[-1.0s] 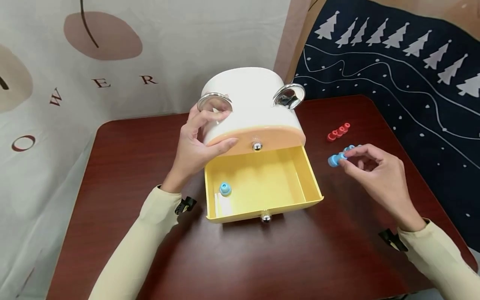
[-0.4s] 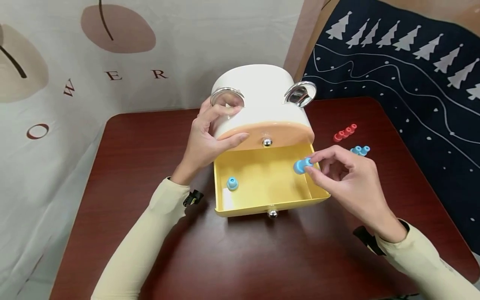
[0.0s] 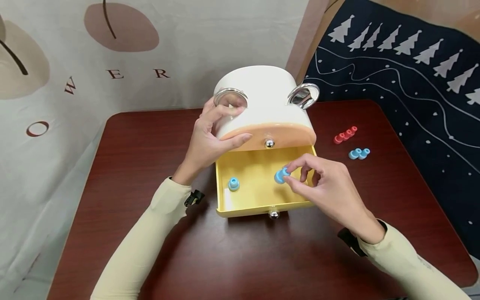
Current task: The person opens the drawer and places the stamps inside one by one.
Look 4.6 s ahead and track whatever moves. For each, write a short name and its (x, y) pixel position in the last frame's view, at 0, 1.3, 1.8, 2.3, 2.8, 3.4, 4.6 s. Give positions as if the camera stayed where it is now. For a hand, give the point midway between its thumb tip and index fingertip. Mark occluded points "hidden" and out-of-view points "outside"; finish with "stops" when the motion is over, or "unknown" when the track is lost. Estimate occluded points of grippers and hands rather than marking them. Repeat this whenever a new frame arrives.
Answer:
small blue stamp: (282, 175) (254, 181) stops
right hand: (281, 178) (250, 183) (280, 165) (326, 147) (343, 150) (353, 151) (349, 159)

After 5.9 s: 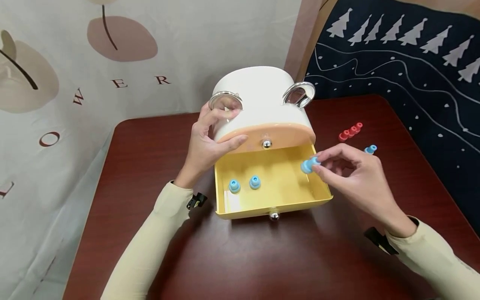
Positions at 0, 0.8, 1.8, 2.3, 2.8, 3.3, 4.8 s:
small blue stamp: (310, 165) (274, 177) stops
small blue stamp: (371, 150) (371, 150) (371, 150) (371, 150) (371, 150) (370, 150) (350, 157)
right hand: (310, 167) (270, 180) (277, 172) (324, 151) (359, 148) (369, 148) (350, 158)

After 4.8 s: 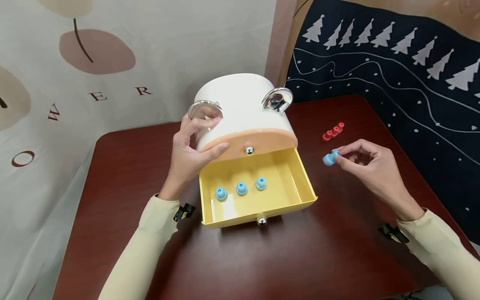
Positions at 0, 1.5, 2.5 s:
small blue stamp: (331, 157) (278, 179) (277, 178)
right hand: (331, 158) (276, 178) (259, 226)

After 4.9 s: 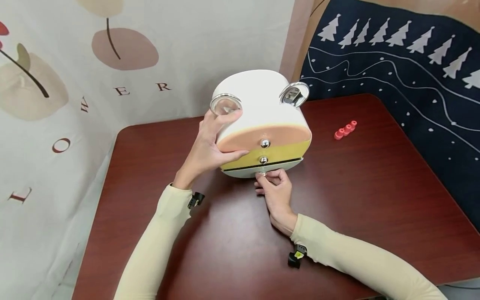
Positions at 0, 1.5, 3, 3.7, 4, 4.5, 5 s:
pale green drawer: (263, 170) (265, 189) stops
small red stamp: (339, 133) (339, 133) (336, 134) (326, 149) (321, 153) (287, 171) (251, 187)
right hand: (254, 176) (295, 210) (332, 133) (324, 147) (320, 153) (286, 172) (249, 188)

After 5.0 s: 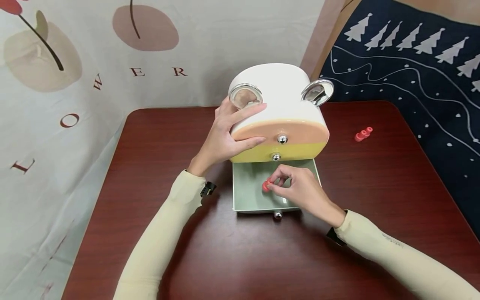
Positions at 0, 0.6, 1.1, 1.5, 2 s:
right hand: (263, 186) (257, 188) (303, 169) (344, 142) (357, 134)

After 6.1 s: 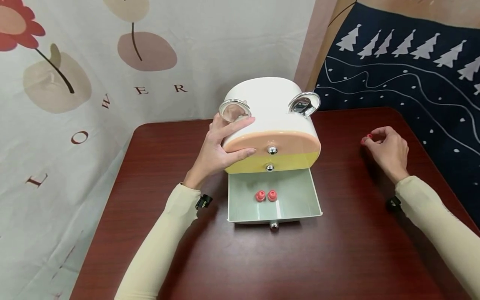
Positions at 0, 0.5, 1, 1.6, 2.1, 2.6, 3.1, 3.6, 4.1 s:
small red stamp: (366, 140) (359, 143) (349, 166) (326, 179) (297, 186) (283, 193) stops
right hand: (363, 135) (356, 140) (348, 165) (325, 180) (295, 187) (276, 193) (276, 196) (275, 232) (265, 230)

